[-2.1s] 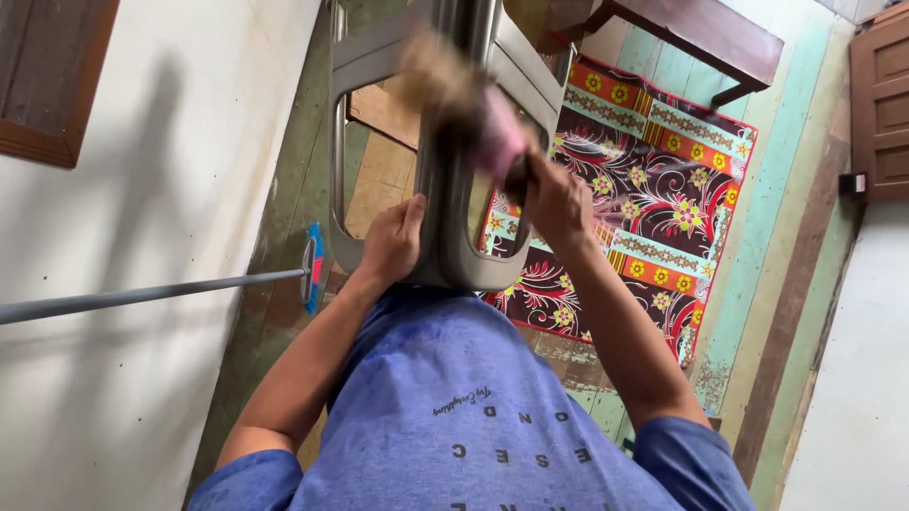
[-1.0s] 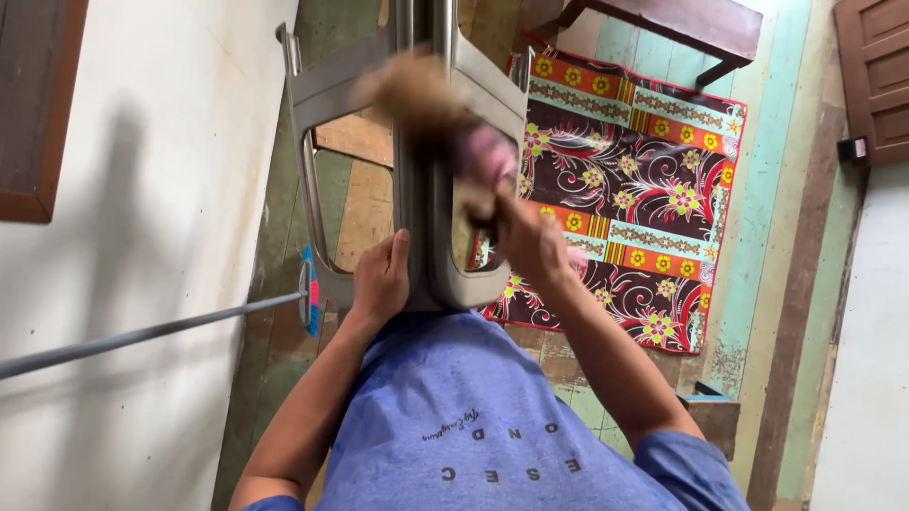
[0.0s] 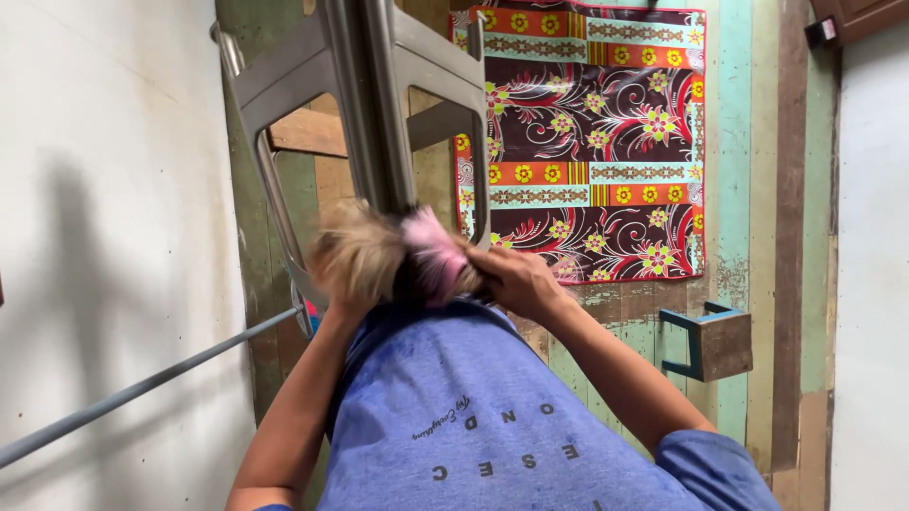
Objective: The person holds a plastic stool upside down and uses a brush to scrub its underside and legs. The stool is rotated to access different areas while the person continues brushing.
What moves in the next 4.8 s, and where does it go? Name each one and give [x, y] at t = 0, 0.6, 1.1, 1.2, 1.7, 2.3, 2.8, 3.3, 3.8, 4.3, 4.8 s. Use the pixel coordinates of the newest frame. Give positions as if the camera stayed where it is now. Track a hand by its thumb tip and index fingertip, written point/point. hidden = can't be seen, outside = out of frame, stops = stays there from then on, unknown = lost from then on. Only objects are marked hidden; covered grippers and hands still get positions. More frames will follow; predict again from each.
gray-brown plastic stool: [369, 142] [338, 157] [324, 158] [317, 162] [327, 160] [392, 150] [389, 145] [413, 163] [371, 141] [367, 159] [404, 148]
brown and pink duster brush: [412, 260] [437, 250] [442, 260] [465, 206] [489, 137] [430, 49] [521, 80] [505, 86] [525, 135] [502, 153] [396, 163]
left hand: [359, 223]/[370, 260] [278, 161]/[304, 170] [223, 170]/[267, 160] [223, 174]/[264, 161] [249, 193]/[299, 186] [376, 228]/[386, 257] [403, 217]/[406, 245] [427, 219]/[418, 255] [376, 214]/[382, 242] [274, 220]/[297, 214] [335, 212]/[349, 218]
right hand: [484, 273]/[470, 251] [502, 278]/[488, 259] [481, 279]/[480, 270] [494, 271]/[490, 256] [516, 204]/[517, 183] [488, 131]/[485, 101] [530, 149]/[529, 139] [515, 164]/[514, 160] [526, 190]/[520, 187] [491, 174]/[482, 177] [410, 203]/[396, 200]

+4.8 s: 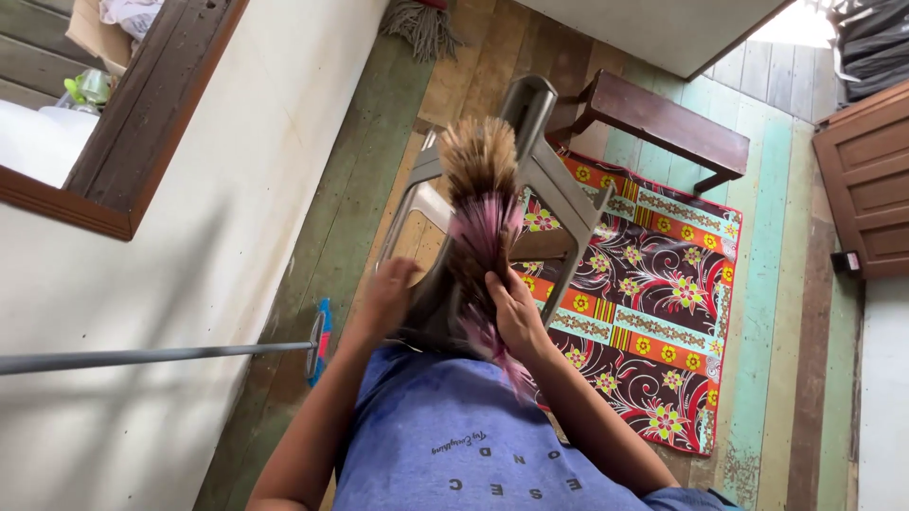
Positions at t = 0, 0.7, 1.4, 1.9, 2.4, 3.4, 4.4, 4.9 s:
gray-brown plastic stool: [490, 227] [455, 221] [435, 211] [466, 224] [521, 253] [532, 270] [501, 268] [470, 246]
brown and pink duster brush: [484, 234] [485, 286] [501, 187] [524, 280] [564, 287] [655, 287] [545, 315] [573, 311]
left hand: [414, 259]/[419, 270] [439, 276]/[434, 310] [425, 296]/[421, 321] [448, 184]/[456, 197] [487, 196]/[482, 212] [462, 256]/[478, 259] [439, 239]/[462, 237] [398, 259]/[416, 253]
right hand: [486, 268]/[473, 263] [534, 315]/[526, 296] [515, 230]/[515, 231] [530, 343]/[529, 339] [557, 361]/[570, 333] [662, 343]/[668, 323] [578, 381]/[573, 354] [578, 387]/[584, 359]

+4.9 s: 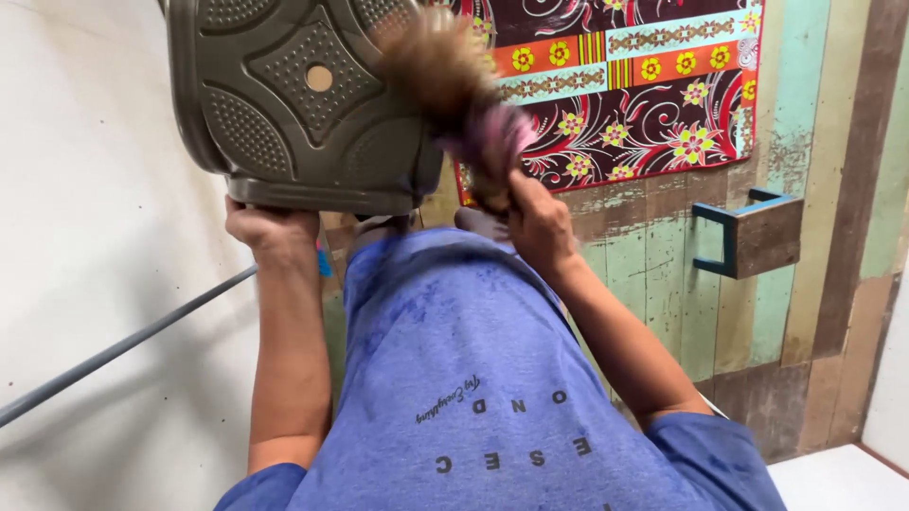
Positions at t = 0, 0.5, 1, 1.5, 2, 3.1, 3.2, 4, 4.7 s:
gray-brown plastic stool: [313, 92] [349, 130] [336, 158] [281, 153] [243, 172] [274, 158] [268, 159] [296, 163] [286, 163]
brown and pink duster brush: [473, 116] [440, 82] [374, 62] [349, 204] [327, 78] [426, 82] [417, 86] [302, 24] [274, 18]
left hand: [227, 165]/[254, 140] [247, 197]/[279, 172] [240, 216]/[267, 186] [224, 252]/[245, 218] [179, 252]/[211, 211] [183, 238]/[229, 213] [189, 243]/[228, 213] [269, 224]/[295, 234] [134, 113]/[193, 114]
right hand: [513, 204]/[505, 172] [492, 164]/[482, 125] [448, 140]/[426, 116] [419, 201]/[396, 186] [372, 145]/[372, 127] [413, 102]/[421, 109] [405, 108]/[414, 117] [296, 68]/[318, 82] [290, 101]/[319, 118]

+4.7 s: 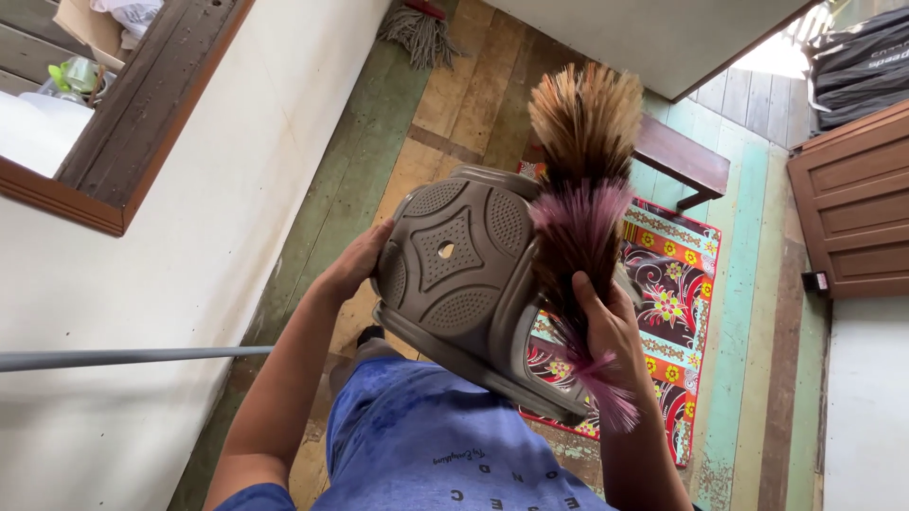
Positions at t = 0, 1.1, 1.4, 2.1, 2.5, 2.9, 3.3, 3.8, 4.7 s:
gray-brown plastic stool: [483, 284] [408, 282] [390, 277] [396, 283] [390, 282] [375, 275] [398, 251] [385, 238] [450, 241]
brown and pink duster brush: [582, 227] [524, 236] [464, 278] [480, 245] [444, 264] [449, 278] [480, 271] [444, 287] [516, 229]
left hand: [401, 210]/[397, 223] [361, 246]/[391, 257] [383, 236]/[388, 246] [394, 250]/[415, 257] [389, 248]/[407, 252] [393, 240]/[403, 251] [353, 221]/[378, 236] [362, 207]/[377, 232] [455, 185]/[436, 216]
right hand: [565, 261]/[559, 274] [524, 283]/[527, 288] [492, 317]/[493, 312] [506, 307]/[504, 283] [491, 312]/[485, 288] [488, 311]/[494, 298] [509, 328]/[510, 302] [481, 344]/[480, 315] [532, 293]/[535, 280]

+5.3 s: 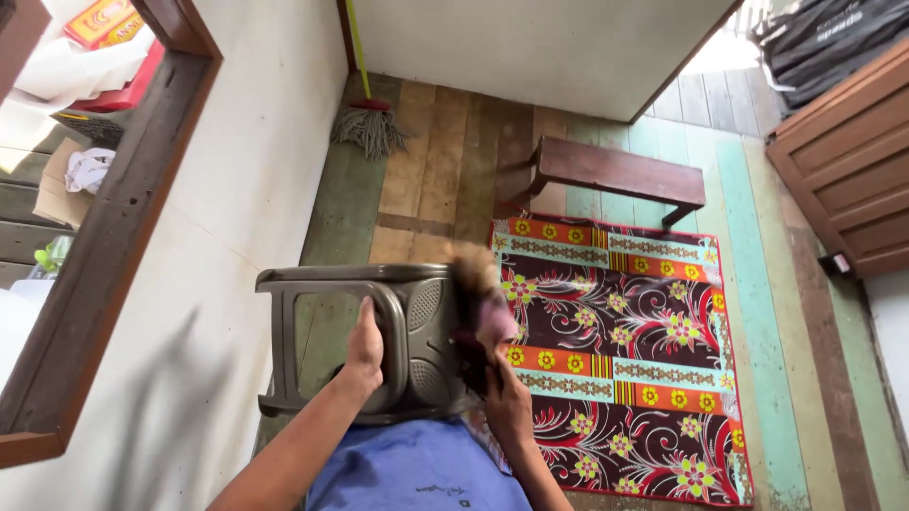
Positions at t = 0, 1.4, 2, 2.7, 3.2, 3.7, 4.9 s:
gray-brown plastic stool: [376, 341] [315, 298] [353, 276] [329, 283] [336, 277] [334, 280] [331, 284]
brown and pink duster brush: [486, 315] [396, 301] [393, 299] [409, 277] [370, 297] [355, 288] [316, 265]
left hand: [367, 299]/[374, 311] [307, 240]/[328, 273] [269, 300]/[312, 288] [250, 316]/[292, 294] [257, 307]/[300, 288] [257, 307]/[304, 289] [254, 308]/[306, 293]
right hand: [490, 371]/[491, 352] [434, 333]/[431, 322] [451, 321]/[443, 303] [451, 326]/[440, 307] [425, 316]/[421, 296] [414, 313]/[404, 295] [376, 300]/[356, 280]

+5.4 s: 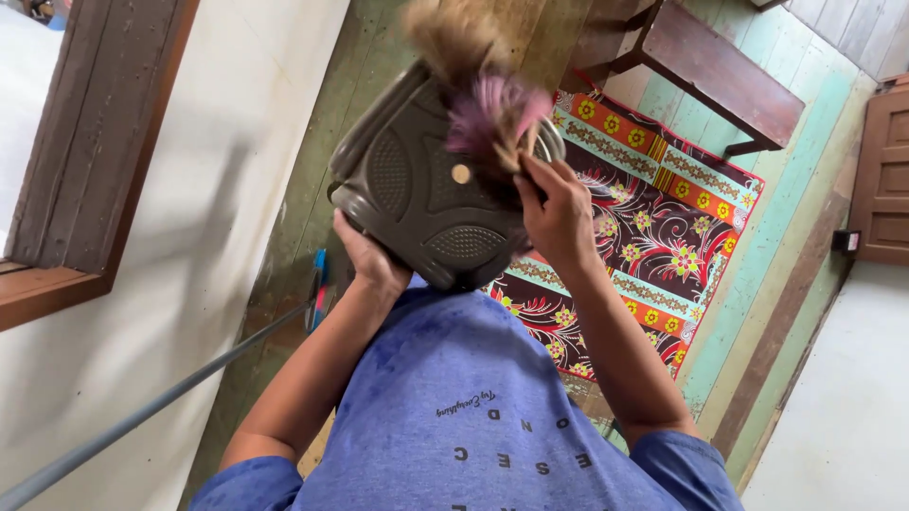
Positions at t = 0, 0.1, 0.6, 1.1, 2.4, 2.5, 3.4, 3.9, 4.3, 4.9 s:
gray-brown plastic stool: [440, 177] [450, 173] [472, 188] [455, 186] [460, 179] [464, 180] [427, 187] [459, 195] [481, 165] [486, 173]
brown and pink duster brush: [483, 102] [433, 170] [561, 130] [571, 133] [519, 174] [526, 175] [549, 135] [549, 163] [612, 157] [553, 169]
left hand: [345, 186]/[398, 178] [344, 187]/[397, 178] [372, 171]/[425, 173] [352, 164]/[404, 171] [377, 155]/[426, 172] [382, 156]/[429, 172] [317, 163]/[369, 164] [330, 157]/[370, 170] [370, 199]/[365, 211] [379, 169]/[424, 166]
right hand: [515, 177]/[517, 153] [511, 196]/[506, 173] [611, 184]/[620, 169] [609, 185]/[611, 186] [544, 234]/[550, 225] [531, 243]/[532, 235] [542, 182]/[532, 171] [535, 221]/[533, 199] [581, 197]/[580, 180] [525, 228]/[532, 205]

